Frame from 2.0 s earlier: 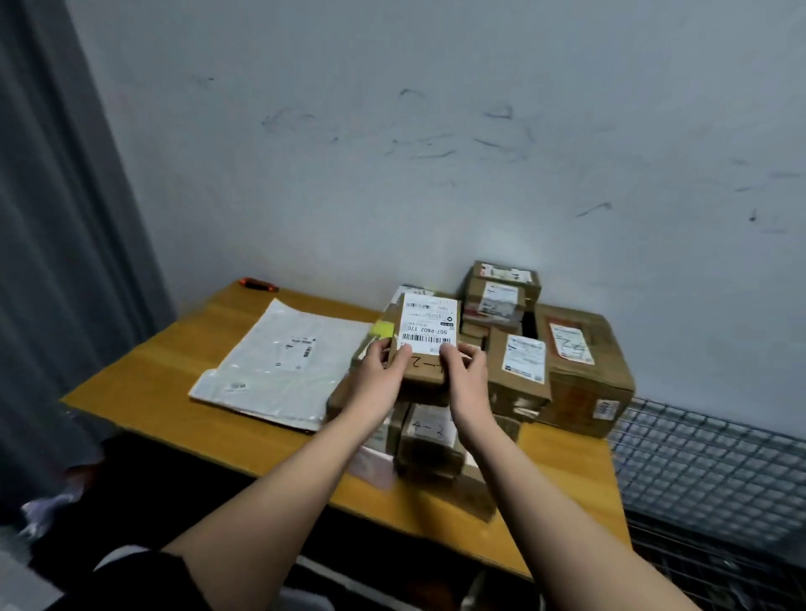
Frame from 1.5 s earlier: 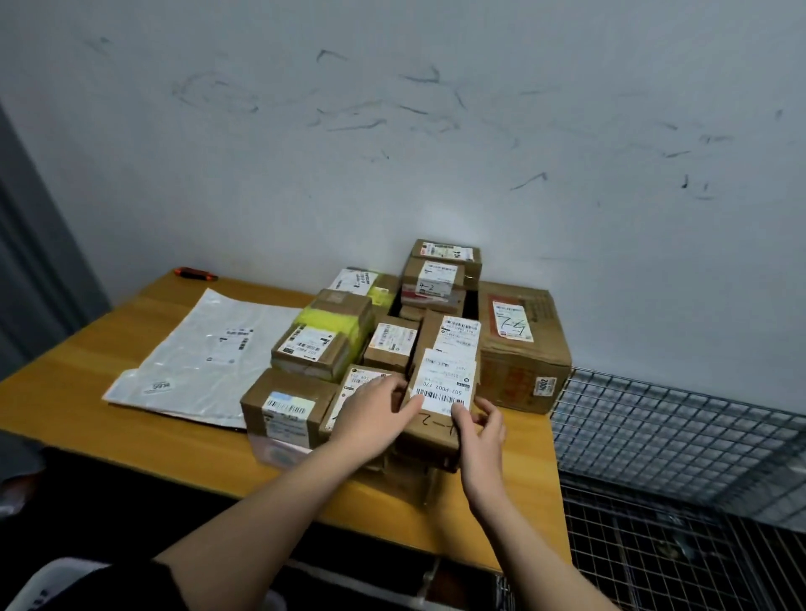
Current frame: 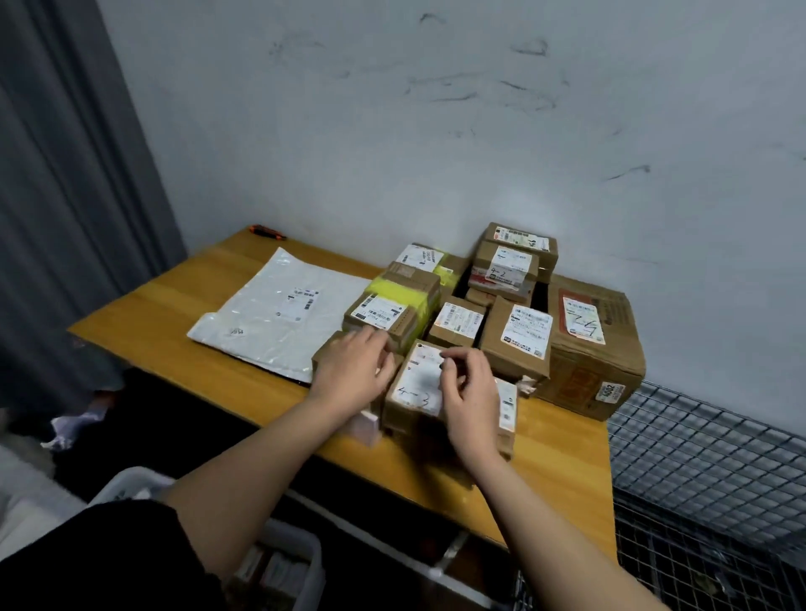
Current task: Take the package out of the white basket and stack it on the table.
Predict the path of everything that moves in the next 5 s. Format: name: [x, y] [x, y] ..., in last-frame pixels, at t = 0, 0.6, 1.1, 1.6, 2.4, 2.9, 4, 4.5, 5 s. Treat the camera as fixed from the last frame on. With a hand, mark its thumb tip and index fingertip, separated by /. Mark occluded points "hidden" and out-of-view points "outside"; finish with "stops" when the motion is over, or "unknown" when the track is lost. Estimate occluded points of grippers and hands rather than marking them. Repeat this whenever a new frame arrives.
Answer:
flat brown box with bottle outline marked 1-2: outside outside outside outside outside [113, 527] [412, 300] [546, 317] [623, 430]
left hand: [387, 347]/[384, 341] [88, 575]/[79, 572] outside outside outside [49, 563]/[53, 572] [365, 302]/[370, 318] [506, 327]/[497, 320] [604, 457]/[576, 424]
right hand: [440, 359]/[435, 357] [177, 538]/[188, 524] outside/[230, 596] outside [211, 597]/[231, 587] [159, 512]/[172, 512] [450, 323]/[464, 320] [594, 361]/[610, 354] [676, 475]/[674, 467]

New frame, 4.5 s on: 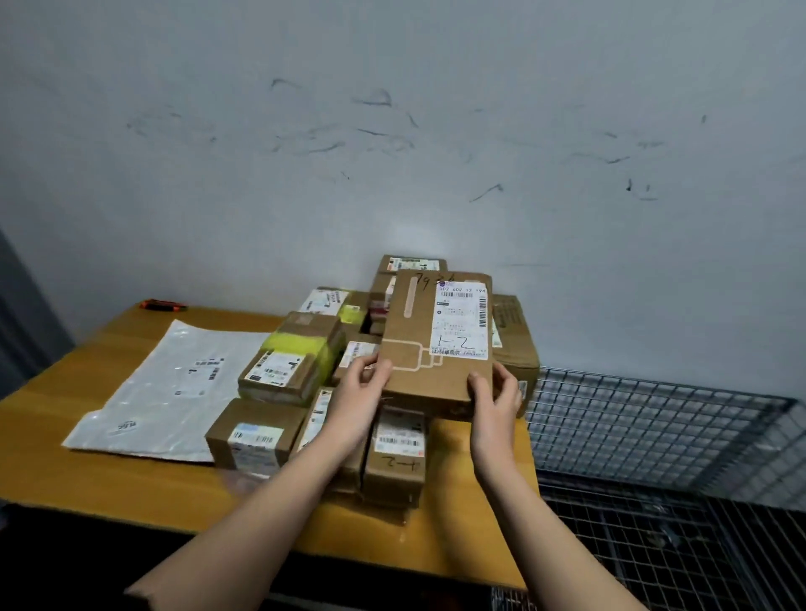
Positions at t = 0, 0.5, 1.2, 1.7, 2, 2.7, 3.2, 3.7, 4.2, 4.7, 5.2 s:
flat brown box with bottle outline marked 1-2: [437, 338] [537, 424] [485, 453] [473, 478] stops
small brown box with red-cornered label marked 4-3: outside outside outside outside outside outside outside outside outside outside [88, 603]
left hand: [391, 358]/[387, 352] [511, 459]/[486, 433] [479, 494]/[439, 471] [461, 527]/[450, 516] [371, 538]/[370, 556] outside outside outside outside outside outside
right hand: [477, 372]/[492, 361] [579, 458]/[579, 451] [518, 483]/[522, 474] [519, 465]/[530, 460] [425, 391]/[420, 394] outside outside outside outside outside [77, 610]/[121, 606]

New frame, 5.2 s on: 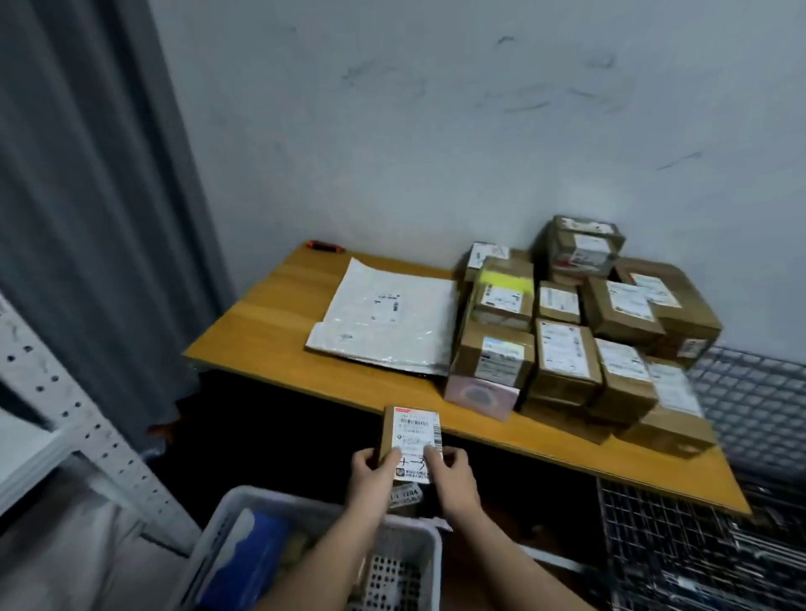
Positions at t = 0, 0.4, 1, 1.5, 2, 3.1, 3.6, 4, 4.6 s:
small brown box with red-cornered label marked 4-3: [412, 445] [558, 394] [729, 368] [714, 320] [595, 254] [585, 277] stops
left hand: [401, 448]/[384, 448] [553, 393]/[542, 383] [750, 371]/[710, 353] [727, 323]/[699, 295] [601, 264]/[583, 250] [576, 276]/[561, 263] [506, 280]/[489, 272] [310, 420]/[299, 433] [266, 587]/[256, 591]
right hand: [428, 443]/[440, 450] [591, 389]/[602, 394] [778, 366]/[760, 375] [748, 315]/[742, 319] [611, 249]/[608, 268] [604, 268]/[618, 269] [543, 260]/[541, 261] [384, 407]/[389, 405] [323, 551]/[329, 539]

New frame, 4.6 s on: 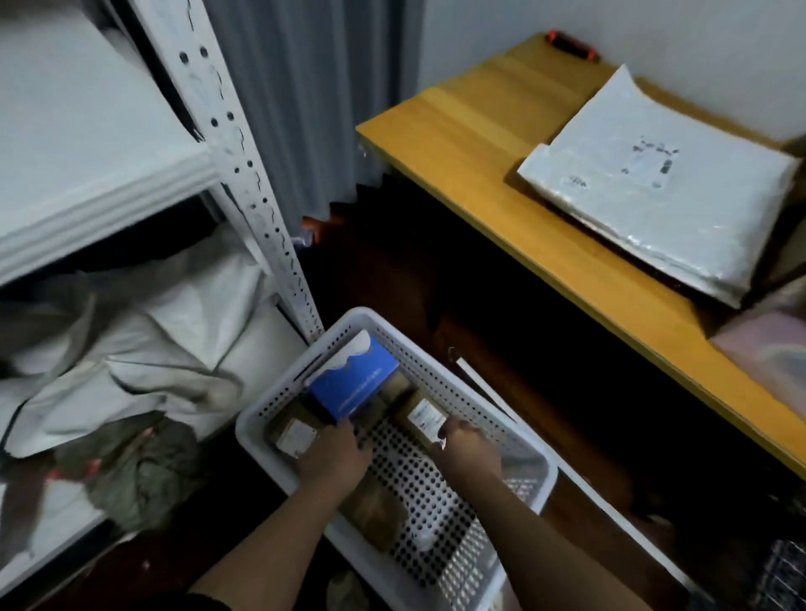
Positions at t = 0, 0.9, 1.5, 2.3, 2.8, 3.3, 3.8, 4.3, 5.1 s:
blue and white carton: [351, 374] [352, 375] [419, 392] outside outside outside outside outside outside
left hand: [366, 438]/[354, 433] [340, 400]/[325, 402] [370, 370]/[351, 378] outside unknown
right hand: [434, 435]/[442, 424] [381, 371]/[396, 356] [481, 403]/[500, 412] outside unknown

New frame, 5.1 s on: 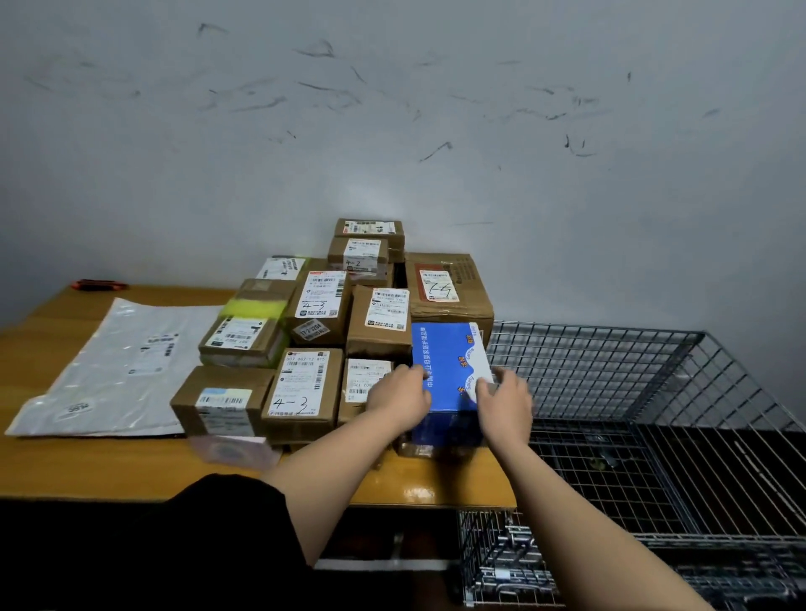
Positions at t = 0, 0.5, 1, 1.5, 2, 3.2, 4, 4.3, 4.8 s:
brown box with long white shipping label: hidden outside outside outside outside [146, 481] [317, 342] [342, 336] [344, 347]
left hand: [422, 382]/[420, 368] [57, 474]/[47, 467] outside outside outside outside [222, 341]/[217, 333] [252, 336]/[246, 326] [264, 346]/[249, 342]
right hand: [478, 376]/[491, 367] [162, 467]/[180, 457] outside outside outside [107, 507]/[158, 483] [326, 344]/[352, 344] [352, 340]/[379, 338] [351, 342]/[378, 344]

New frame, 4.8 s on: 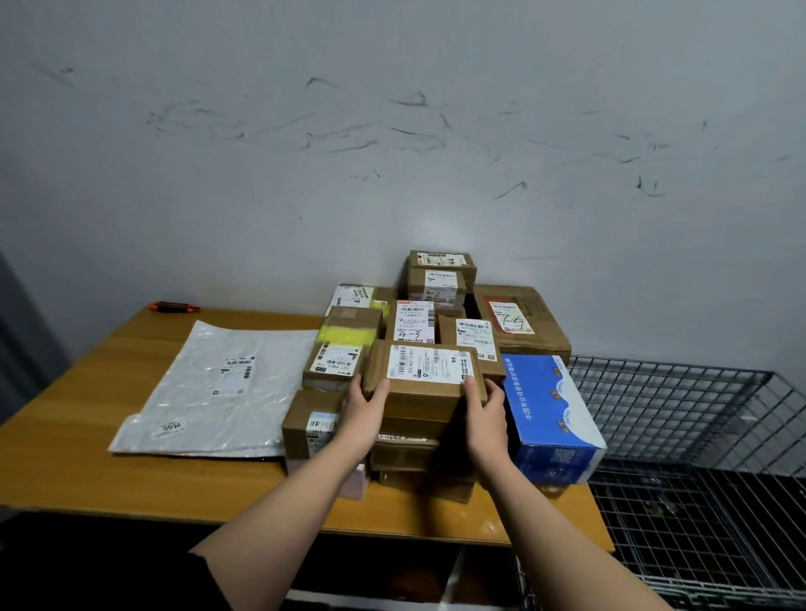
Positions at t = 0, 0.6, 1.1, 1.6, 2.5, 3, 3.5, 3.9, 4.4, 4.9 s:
taped brown box marked 1-1: outside outside outside outside outside outside [145, 474] [255, 347] [331, 290] [344, 304]
left hand: [386, 374]/[361, 369] [215, 367]/[230, 378] outside outside outside outside [125, 476]/[119, 467] [231, 351]/[255, 356] [307, 297]/[304, 303] [322, 313]/[315, 317]
right hand: [471, 373]/[486, 375] [339, 341]/[336, 342] outside outside outside outside [196, 471]/[238, 479] [275, 348]/[310, 335] [355, 304]/[360, 305] [347, 322]/[379, 308]

